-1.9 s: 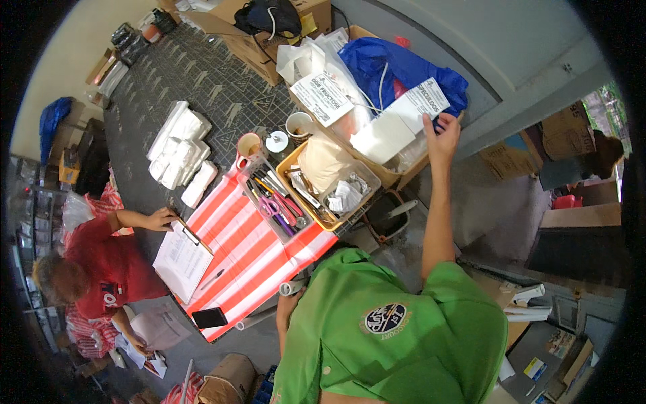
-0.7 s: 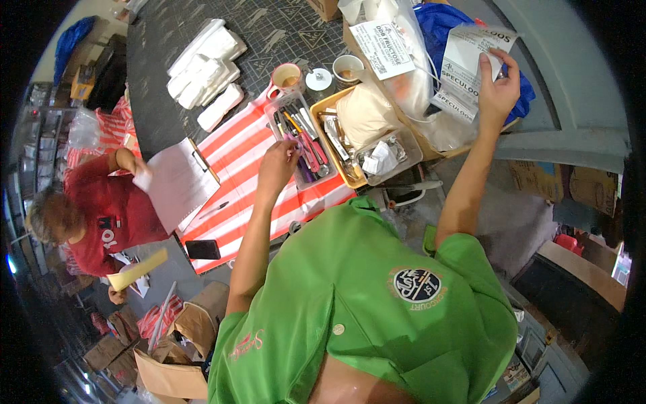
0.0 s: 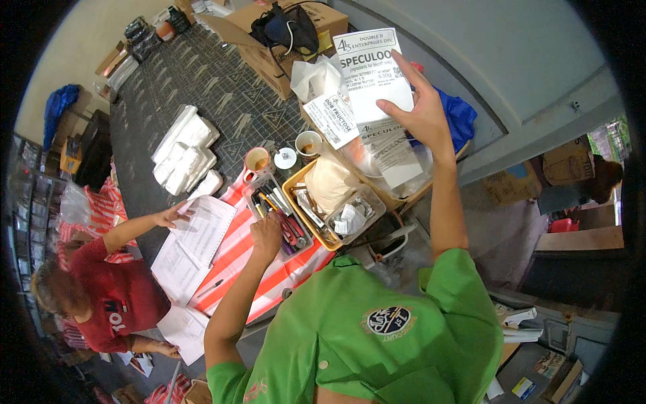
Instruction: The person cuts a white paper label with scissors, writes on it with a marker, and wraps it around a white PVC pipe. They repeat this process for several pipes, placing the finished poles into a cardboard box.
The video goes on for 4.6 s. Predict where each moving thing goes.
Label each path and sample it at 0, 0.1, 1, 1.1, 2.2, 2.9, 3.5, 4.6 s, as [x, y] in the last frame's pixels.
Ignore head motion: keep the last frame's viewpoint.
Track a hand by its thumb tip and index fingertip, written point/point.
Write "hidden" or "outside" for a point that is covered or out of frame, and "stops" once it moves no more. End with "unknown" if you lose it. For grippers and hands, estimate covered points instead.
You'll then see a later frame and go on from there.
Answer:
printed SPECULOOS label strip: [376, 101] [376, 102] [337, 111] [332, 109] [492, 75] [413, 92] [403, 134] [413, 160]
pink-handled scissors: [280, 222] [270, 221] [275, 195] [267, 188] [242, 149] [249, 164] [243, 210] [241, 229]
left hand: [275, 224]/[270, 221] [269, 229]/[263, 224] [285, 218]/[272, 182] [269, 203]/[265, 165] [251, 175]/[239, 141] [261, 186]/[246, 158] [252, 226]/[239, 203] [255, 243]/[238, 221]
right hand: [383, 96]/[391, 56] [380, 102]/[385, 60] [346, 122]/[336, 62] [345, 125]/[331, 63] [499, 39]/[517, 17] [421, 91]/[428, 49] [395, 138]/[402, 124] [315, 72]/[319, 66]

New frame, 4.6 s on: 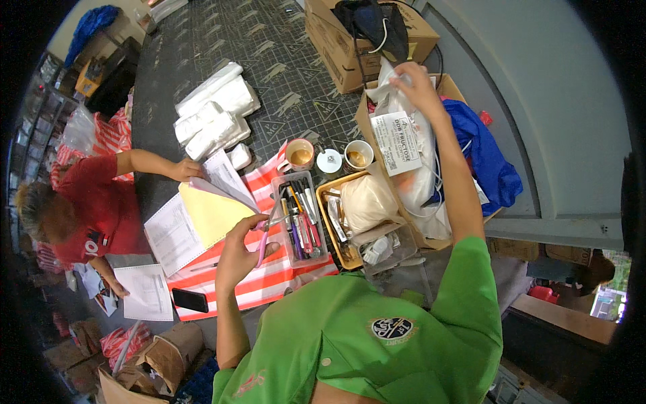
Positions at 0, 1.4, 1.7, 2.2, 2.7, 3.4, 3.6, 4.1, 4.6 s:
pink-handled scissors: [268, 228] [282, 230] [283, 224] [273, 231] [286, 217] [397, 110] [419, 110] [398, 105] [396, 119]
folded strip of white labels: hidden hidden hidden [403, 87] [440, 69] [431, 149] [431, 158] [422, 154] [408, 158]
long white backing paper strip: [389, 77] [481, 116] [486, 161] stops
left hand: [279, 247]/[266, 217] [293, 251]/[281, 219] [294, 246]/[283, 214] [286, 246]/[273, 219] [298, 236]/[287, 205] [410, 134]/[395, 106] [436, 140]/[424, 99] [420, 140]/[407, 112] [409, 140]/[403, 107]
right hand: [391, 81]/[397, 75] [489, 107]/[495, 99] [392, 80]/[386, 76] [399, 85]/[399, 76] [473, 48]/[477, 45] [463, 133]/[464, 123] [470, 129]/[471, 123] [442, 115]/[440, 111] [441, 134]/[428, 122]

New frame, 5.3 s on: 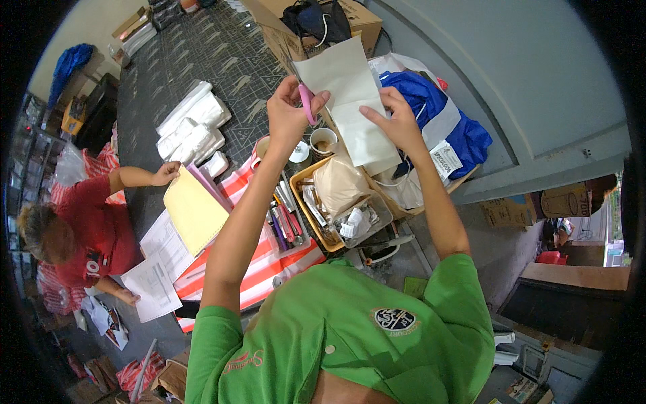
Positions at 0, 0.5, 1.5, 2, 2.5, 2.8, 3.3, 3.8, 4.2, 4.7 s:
pink-handled scissors: [301, 86] [263, 64] [183, 185] [162, 239] [260, 282] [236, 259] [238, 195] [242, 207] stops
folded strip of white labels: [355, 116] [355, 121] [382, 138] [370, 140] stops
single blank white label: [333, 73] [315, 70] [249, 107] [197, 198] [275, 234] [301, 224] [280, 260] [245, 276] [253, 268] [251, 268]
left hand: [327, 94]/[310, 81] [297, 66]/[278, 58] [215, 80]/[206, 80] [183, 217]/[166, 217] [287, 290]/[262, 264] [253, 265]/[233, 255] [242, 202]/[237, 199] [210, 280]/[207, 273] [196, 274]/[192, 266] [198, 294]/[193, 291]
right hand: [361, 110]/[370, 97] [364, 99]/[366, 97] [386, 99]/[381, 93] [400, 98]/[398, 87] [291, 243]/[284, 240] [308, 233]/[310, 222] [283, 261]/[281, 247] [249, 271]/[240, 258] [257, 265]/[239, 258] [258, 271]/[241, 258]

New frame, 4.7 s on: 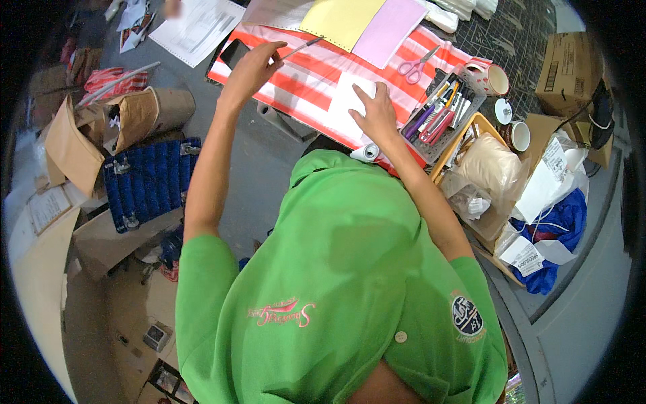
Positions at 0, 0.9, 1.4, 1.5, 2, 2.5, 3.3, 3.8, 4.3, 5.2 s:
black ballpoint pen: [298, 49] [305, 82] [302, 76] [302, 75] [307, 75] [309, 75] [305, 68] [317, 71] [318, 72] [311, 62]
left hand: [281, 61]/[279, 53] [338, 71]/[333, 74] [338, 69]/[324, 77] [335, 70]/[323, 78] [337, 71]/[324, 77] [337, 72]/[328, 77] [338, 67]/[325, 76] [345, 72]/[331, 77] [348, 73]/[333, 77] [341, 62]/[329, 72]
right hand: [353, 112]/[356, 86] [342, 120]/[340, 99] stops

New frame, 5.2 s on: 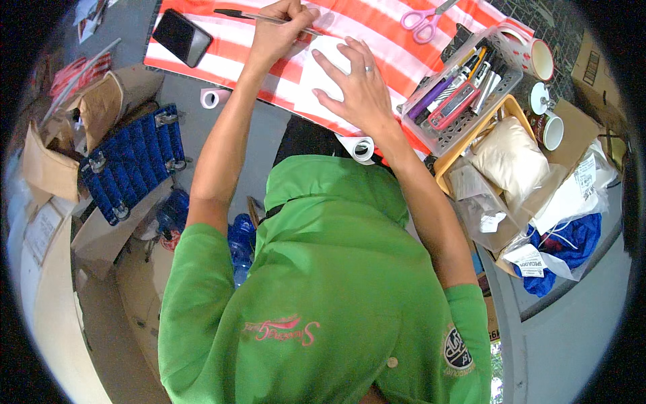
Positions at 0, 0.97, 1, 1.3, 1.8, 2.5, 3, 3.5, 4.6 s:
pink-handled scissors: [431, 16] [431, 16] [431, 16] [434, 8] [400, 8] [441, 43] [503, 150] [503, 155] [482, 147]
single blank white label: [323, 77] [352, 67] [363, 64] [470, 143] [508, 157] [550, 217] [535, 233] [533, 242] [525, 264]
black ballpoint pen: [264, 19] outside outside outside stops
left hand: [315, 10]/[298, 26] [346, 23]/[342, 13] [359, 9]/[355, 0] [425, 31]/[424, 16] [395, 21]/[399, 0] [381, 105]/[443, 33] [383, 170]/[526, 129] [383, 181]/[526, 138] [373, 178]/[459, 114]
right hand: [318, 90]/[317, 55] [365, 57]/[383, 34] [382, 57]/[398, 39] [518, 136]/[571, 157] [541, 173]/[564, 168] [580, 241]/[614, 228] [567, 264]/[613, 232] [564, 269]/[614, 244] [568, 296]/[601, 284]

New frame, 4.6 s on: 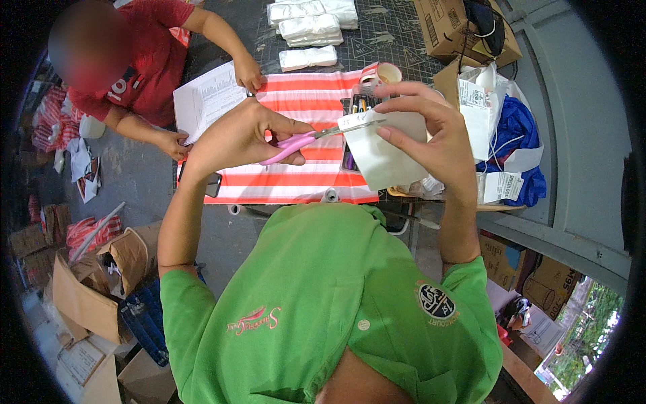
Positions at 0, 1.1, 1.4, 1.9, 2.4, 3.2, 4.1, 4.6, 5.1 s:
pink-handled scissors: [315, 135] [297, 131] [301, 129] [308, 123] [293, 148] [289, 156] [290, 180] stops
single blank white label: [384, 149] [329, 111] [325, 114] [305, 162] stops
small white paper slip: hidden [353, 78] [341, 80] [338, 90] [337, 103] [322, 124] [319, 140] stops
left hand: [299, 162]/[311, 135] [297, 158]/[292, 125] [300, 156]/[296, 122] [298, 149]/[301, 121] [290, 173]/[287, 142] [292, 178]/[293, 170] [317, 133]/[313, 130] stops
right hand: [387, 129]/[380, 108] [358, 102]/[349, 77] [356, 105]/[341, 83] [350, 113]/[335, 87] [344, 124]/[335, 98] [321, 131]/[325, 117] [326, 153]/[320, 151] stops

